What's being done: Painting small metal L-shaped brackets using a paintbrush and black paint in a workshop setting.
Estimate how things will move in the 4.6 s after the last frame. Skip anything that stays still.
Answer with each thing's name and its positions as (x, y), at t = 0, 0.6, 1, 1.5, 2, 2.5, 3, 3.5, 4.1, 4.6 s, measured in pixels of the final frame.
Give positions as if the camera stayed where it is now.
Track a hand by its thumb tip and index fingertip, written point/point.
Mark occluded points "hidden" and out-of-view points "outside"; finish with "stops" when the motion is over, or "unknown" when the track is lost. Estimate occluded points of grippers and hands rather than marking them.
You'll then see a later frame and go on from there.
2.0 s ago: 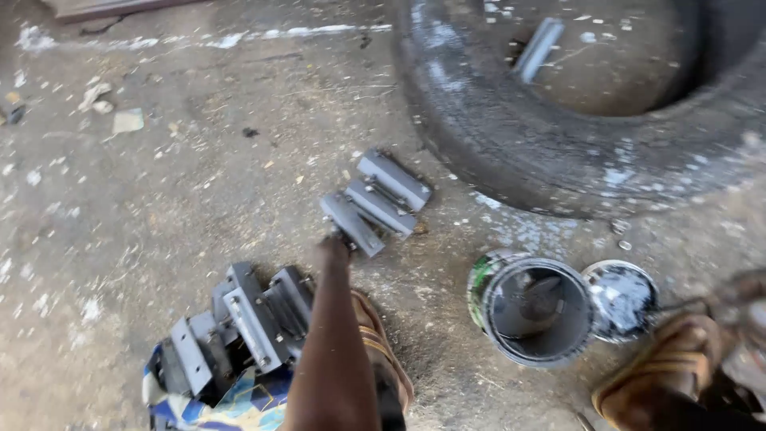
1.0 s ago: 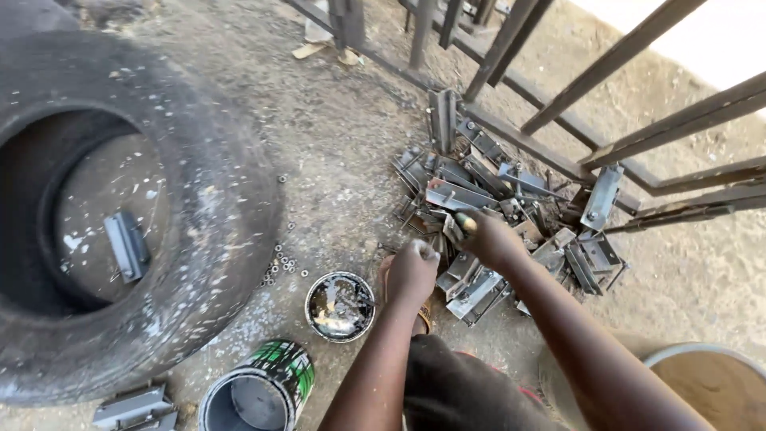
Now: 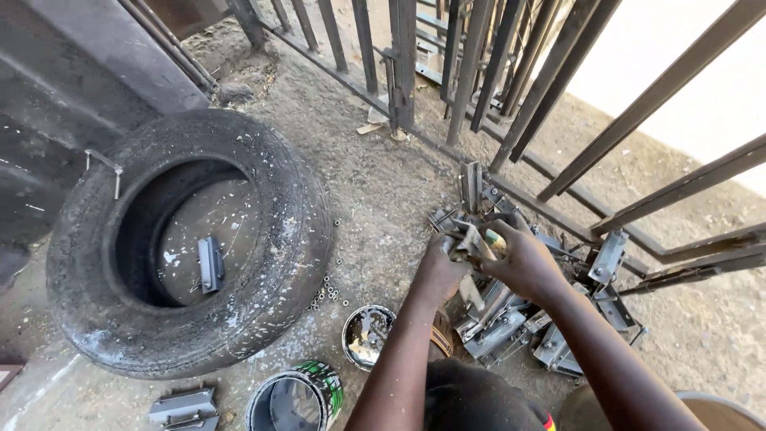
paintbrush with green-tipped wooden handle: (493, 241) (525, 247) (392, 213) (167, 424) (129, 408) outside outside outside outside outside
metal L-shaped bracket with holes: (469, 281) (465, 262) (361, 246) outside (105, 403) (61, 414) outside outside outside (18, 393)
metal bracket with two long bolts: hidden hidden (372, 237) (84, 421) (120, 408) outside outside outside stops
left hand: (468, 269)/(468, 240) (483, 269)/(481, 265) (359, 235)/(359, 227) (78, 430)/(102, 422) (116, 414)/(126, 395) outside/(80, 420) outside outside outside outside/(50, 419)
right hand: (480, 268)/(477, 231) (508, 270)/(526, 252) (371, 232)/(384, 216) (101, 428)/(121, 401) outside/(139, 407) outside outside outside outside (12, 418)/(31, 410)

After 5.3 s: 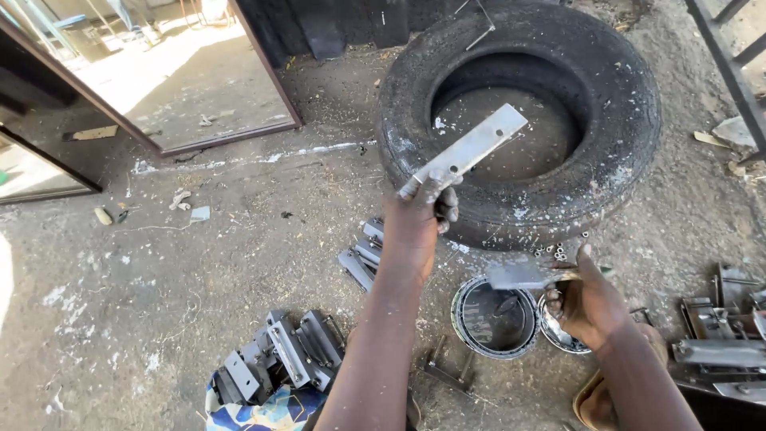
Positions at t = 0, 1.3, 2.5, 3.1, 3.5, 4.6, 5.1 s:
paintbrush with green-tipped wooden handle: (545, 275) (497, 302) (659, 162) (687, 142) (745, 133) (645, 156) (765, 123)
metal L-shaped bracket with holes: (464, 152) (501, 131) (535, 180) (542, 176) (537, 181) (538, 193) (558, 170)
left hand: (437, 176)/(457, 185) (454, 160)/(470, 155) (493, 197)/(505, 200) (493, 190)/(510, 195) (478, 200)/(487, 196) (516, 193)/(531, 196) (505, 189)/(515, 194)
right hand: (579, 246)/(554, 265) (486, 304)/(499, 324) (656, 170)/(652, 153) (674, 152)/(677, 142) (711, 137)/(716, 133) (640, 163)/(635, 154) (724, 147)/(731, 123)

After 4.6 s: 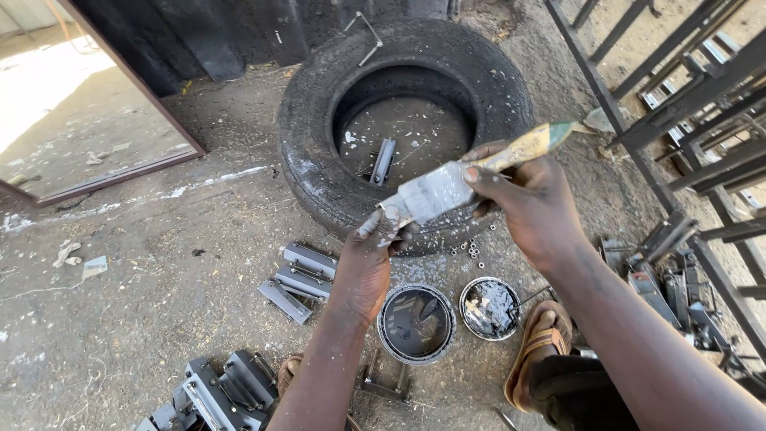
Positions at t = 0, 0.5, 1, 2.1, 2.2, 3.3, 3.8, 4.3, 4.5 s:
paintbrush with green-tipped wooden handle: (485, 168) (570, 131) (566, 138) (517, 161) (500, 170) (523, 160) (512, 155) (510, 152) (549, 147)
metal L-shaped bracket with holes: (413, 207) (425, 184) (422, 182) (453, 212) (448, 216) (439, 197) (441, 205) (443, 204) (434, 198)
left hand: (391, 210)/(410, 210) (379, 209)/(393, 211) (380, 211)/(389, 213) (418, 239)/(423, 226) (418, 237)/(421, 225) (392, 231)/(401, 216) (389, 235)/(399, 220) (387, 231)/(403, 220) (381, 234)/(392, 221)
right hand: (481, 176)/(479, 166) (545, 154)/(547, 132) (522, 171)/(519, 155) (499, 171)/(494, 160) (494, 177)/(489, 166) (513, 163)/(509, 161) (502, 170)/(491, 150) (498, 161)/(487, 151) (528, 168)/(521, 158)

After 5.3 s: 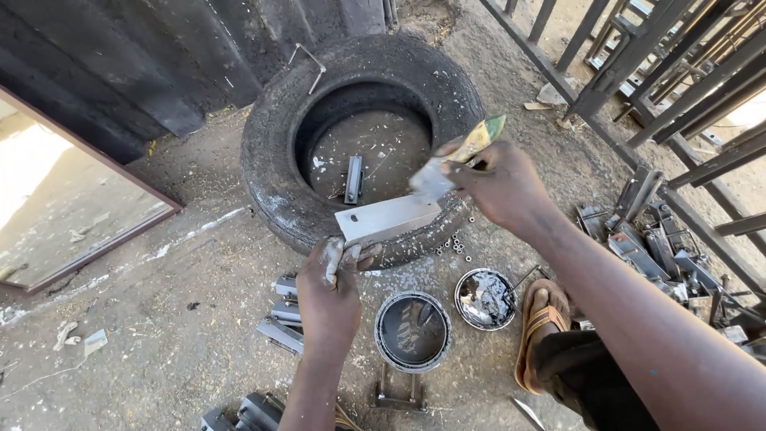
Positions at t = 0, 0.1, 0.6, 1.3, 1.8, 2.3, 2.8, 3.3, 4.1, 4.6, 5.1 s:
paintbrush with green-tipped wooden handle: (457, 157) (463, 157) (449, 171) (432, 168) (419, 178) (444, 173) (412, 200) (414, 233) (388, 259) (480, 161) (379, 258)
metal L-shaped bracket with holes: (387, 218) (380, 216) (382, 214) (412, 232) (414, 236) (400, 229) (364, 228) (355, 225) (371, 207) (356, 213) hidden
left hand: (334, 264)/(341, 245) (336, 262)/(345, 241) (349, 248)/(358, 233) (359, 262)/(362, 244) (371, 258)/(377, 242) (354, 261)/(359, 241) (332, 257)/(335, 247) (310, 270)/(324, 258) (342, 271)/(331, 248) (329, 243)/(338, 232) (373, 275)/(366, 276)
right hand: (448, 171)/(440, 160) (453, 179)/(443, 165) (442, 192)/(427, 177) (417, 184)/(403, 170) (409, 192)/(394, 175) (434, 187)/(427, 174) (415, 202)/(409, 183) (407, 237)/(395, 229) (394, 255)/(380, 244) (465, 182)/(461, 180) (398, 255)/(390, 254)

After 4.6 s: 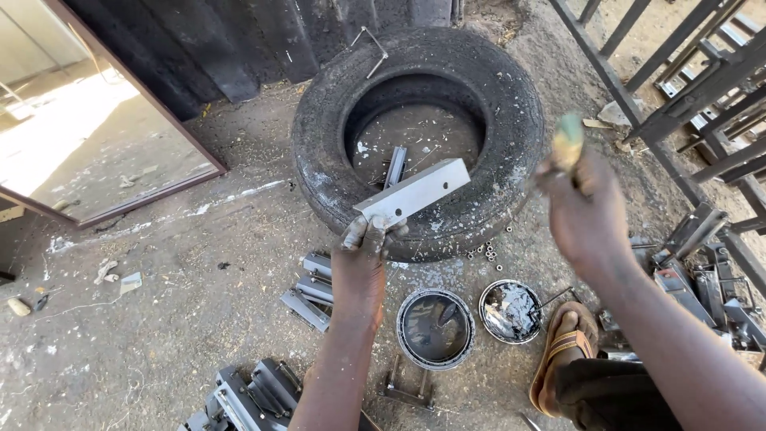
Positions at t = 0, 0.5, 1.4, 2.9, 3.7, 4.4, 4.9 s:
paintbrush with green-tipped wooden handle: (555, 162) (428, 244) (414, 263) (432, 311) (441, 315) (468, 293) (463, 306)
metal L-shaped bracket with holes: (413, 195) hidden hidden (303, 188) (365, 203) (353, 200) (387, 199)
left hand: (382, 220)/(390, 211) (414, 261)/(406, 260) (417, 252)/(427, 267) (291, 224)/(302, 229) (340, 236)/(341, 232) (323, 229)/(325, 232) (345, 221)/(347, 221)
right hand: (535, 181)/(530, 178) (447, 244)/(440, 241) (432, 264)/(431, 259) (428, 319)/(438, 332) (439, 322)/(448, 339) (459, 297)/(464, 303) (462, 307)/(474, 323)

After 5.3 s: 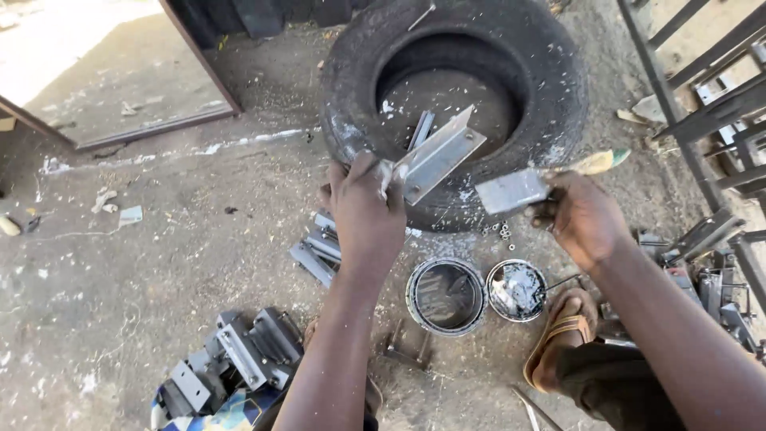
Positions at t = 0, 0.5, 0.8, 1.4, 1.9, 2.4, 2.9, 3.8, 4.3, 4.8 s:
paintbrush with green-tipped wooden handle: (551, 181) (531, 167) (537, 161) (550, 153) (534, 162) (594, 128) (600, 130) (624, 114) (537, 154) (595, 119)
metal L-shaped bracket with holes: (438, 156) (477, 165) (478, 169) (489, 172) (487, 185) (482, 176) (486, 170) (474, 175) (486, 183) (492, 173)
left hand: (398, 183)/(397, 186) (434, 187)/(432, 195) (439, 187)/(431, 201) (448, 176)/(438, 198) (450, 181)/(451, 190) (436, 176)/(436, 183) (434, 174)/(441, 178) (429, 184)/(435, 181) (447, 186)/(449, 182) (440, 188)/(442, 175)
right hand: (544, 180)/(549, 185) (518, 163)/(514, 174) (521, 169)/(515, 173) (535, 157)/(525, 168) (532, 179)/(525, 177) (587, 146)/(576, 143) (594, 129)/(585, 139) (608, 131)/(598, 113) (548, 160)/(539, 142) (572, 135)/(569, 144)

